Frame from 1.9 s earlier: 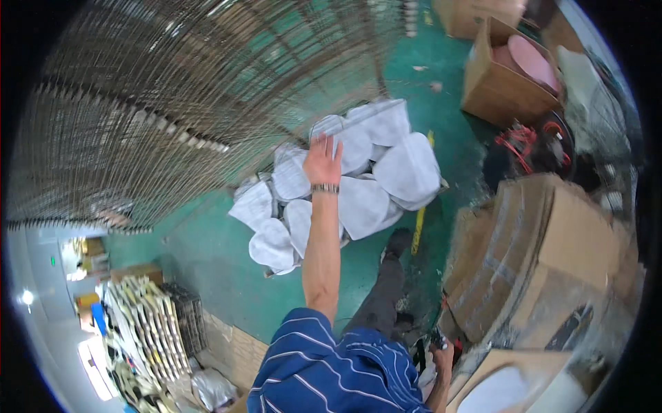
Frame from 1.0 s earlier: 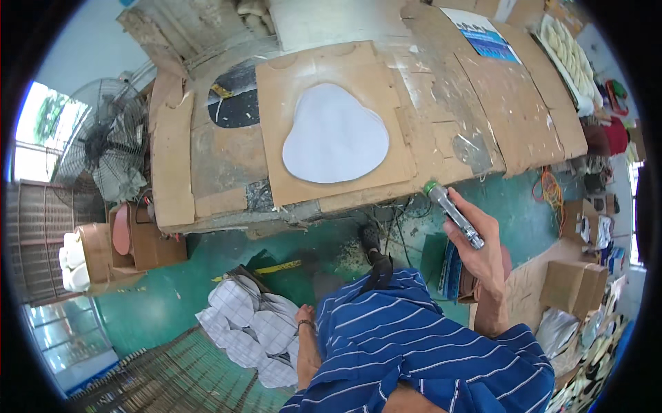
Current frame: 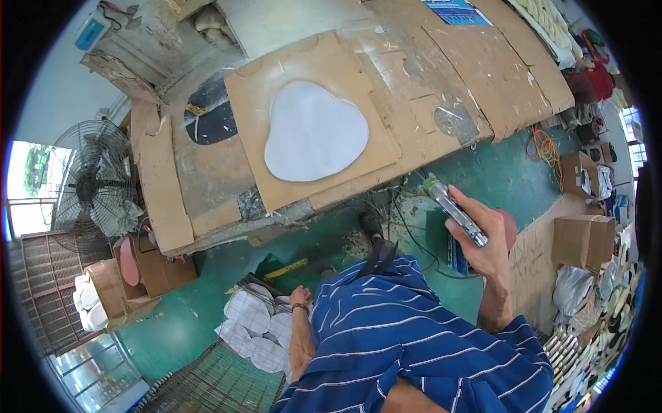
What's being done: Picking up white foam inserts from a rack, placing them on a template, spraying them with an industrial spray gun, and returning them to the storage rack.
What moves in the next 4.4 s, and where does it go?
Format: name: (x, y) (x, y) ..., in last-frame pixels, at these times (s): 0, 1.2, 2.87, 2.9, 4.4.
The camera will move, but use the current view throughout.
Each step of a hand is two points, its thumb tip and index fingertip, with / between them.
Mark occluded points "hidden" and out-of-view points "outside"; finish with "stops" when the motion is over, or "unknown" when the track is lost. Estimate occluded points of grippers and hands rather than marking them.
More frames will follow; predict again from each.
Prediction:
metal spray gun: (453, 210) (428, 189) (454, 228) (455, 229) (400, 218)
white foam insert: (314, 133) (314, 133) (316, 131) (316, 131) (223, 211)
left hand: (298, 286)/(301, 282) (298, 282)/(298, 278) (285, 179)/(275, 173) (286, 178)/(276, 172) (215, 240)/(205, 222)
right hand: (451, 227)/(452, 188) (431, 206)/(424, 163) (453, 247)/(453, 205) (455, 247)/(455, 204) (403, 234)/(386, 207)

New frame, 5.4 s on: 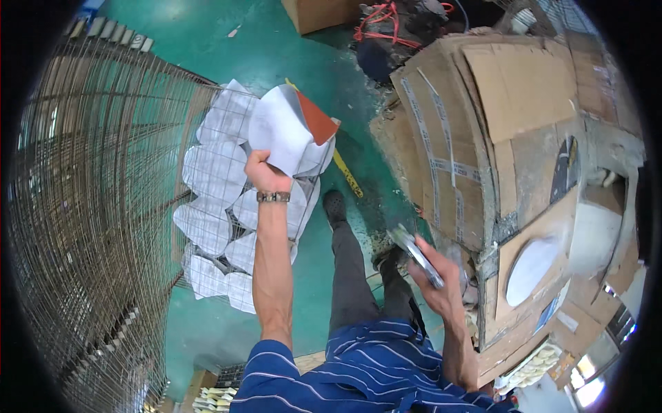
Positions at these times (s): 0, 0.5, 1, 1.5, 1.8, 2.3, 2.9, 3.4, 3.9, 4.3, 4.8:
metal spray gun: (417, 258) (369, 253) (424, 280) (428, 329) (452, 344) (486, 324) (443, 245) (401, 245) (390, 236) (385, 245) (374, 224)
white foam insert: (290, 128) (311, 209) (344, 280) (358, 307) (398, 317) (438, 301) (391, 273) (316, 178) (290, 156) (291, 154) (269, 100)
left hand: (266, 151)/(267, 134) (292, 242)/(289, 208) (339, 319)/(336, 283) (354, 346)/(354, 320) (391, 357)/(399, 327) (439, 343)/(449, 314) (367, 285)/(389, 238) (287, 180)/(297, 157) (254, 167)/(259, 163) (268, 178)/(269, 172) (242, 116)/(242, 110)
right hand: (414, 271)/(418, 236) (388, 265)/(376, 220) (426, 285)/(430, 258) (436, 331)/(429, 310) (456, 343)/(457, 327) (479, 334)/(502, 303) (450, 257)/(455, 230) (408, 254)/(407, 228) (393, 243)/(391, 221) (393, 252)/(387, 233) (381, 231)/(374, 211)

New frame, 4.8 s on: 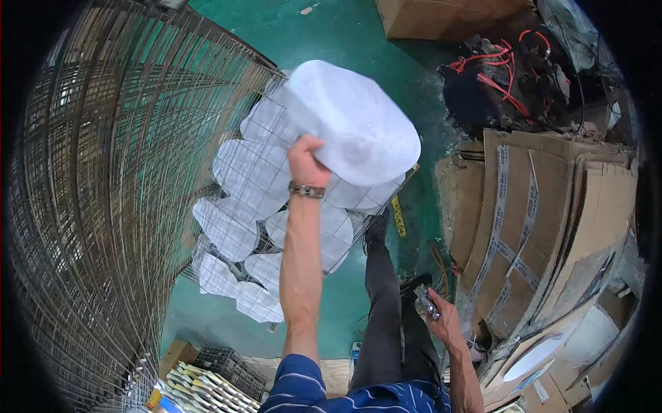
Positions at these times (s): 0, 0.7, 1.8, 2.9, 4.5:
metal spray gun: (427, 303) (449, 334) outside outside outside
white foam insert: (352, 122) (294, 120) stops
left hand: (316, 140)/(317, 130) (357, 231)/(347, 227) (434, 305)/(430, 295) (438, 312)/(436, 302) (428, 311)/(428, 302)
right hand: (431, 312)/(431, 289) (446, 341)/(452, 320) outside outside outside

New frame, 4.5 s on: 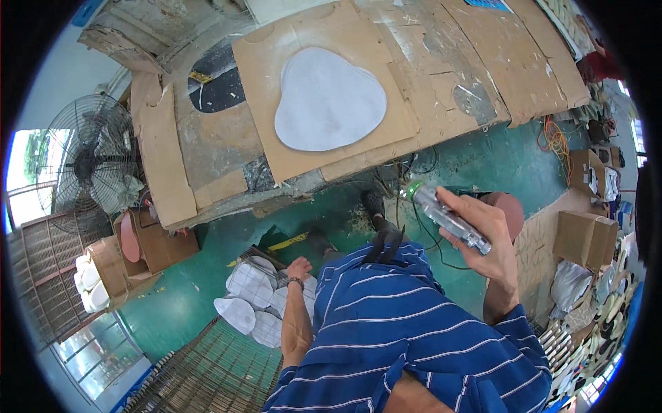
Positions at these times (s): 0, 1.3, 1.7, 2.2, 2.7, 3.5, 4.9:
metal spray gun: (447, 217) (471, 239) (496, 224) (491, 222) (492, 222) (428, 212) (280, 297)
white foam insert: (328, 101) (328, 101) (328, 101) (331, 102) (331, 102) (257, 163) (269, 331)
left hand: (304, 259)/(303, 255) (308, 257)/(306, 254) (295, 219)/(291, 212) (294, 147)/(283, 143) (292, 147)/(282, 142) (234, 207)/(219, 169) (292, 296)/(293, 296)
right hand: (454, 233)/(442, 187) (474, 252)/(470, 211) (490, 244)/(496, 206) (485, 239)/(495, 201) (486, 234)/(492, 201) (432, 230)/(419, 198) (285, 302)/(276, 291)

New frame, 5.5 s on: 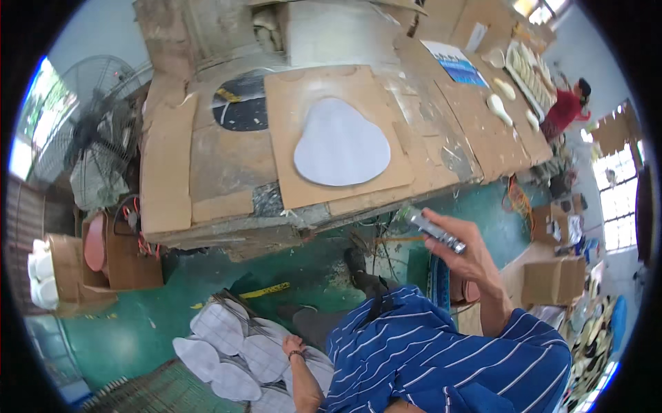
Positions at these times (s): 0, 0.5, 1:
metal spray gun: (434, 230) (468, 205) (476, 208)
left hand: (289, 333)/(290, 330) (302, 318)/(298, 311) (290, 296)/(286, 294)
right hand: (429, 242)/(426, 212) (468, 219)/(466, 187) (480, 224)/(475, 191)

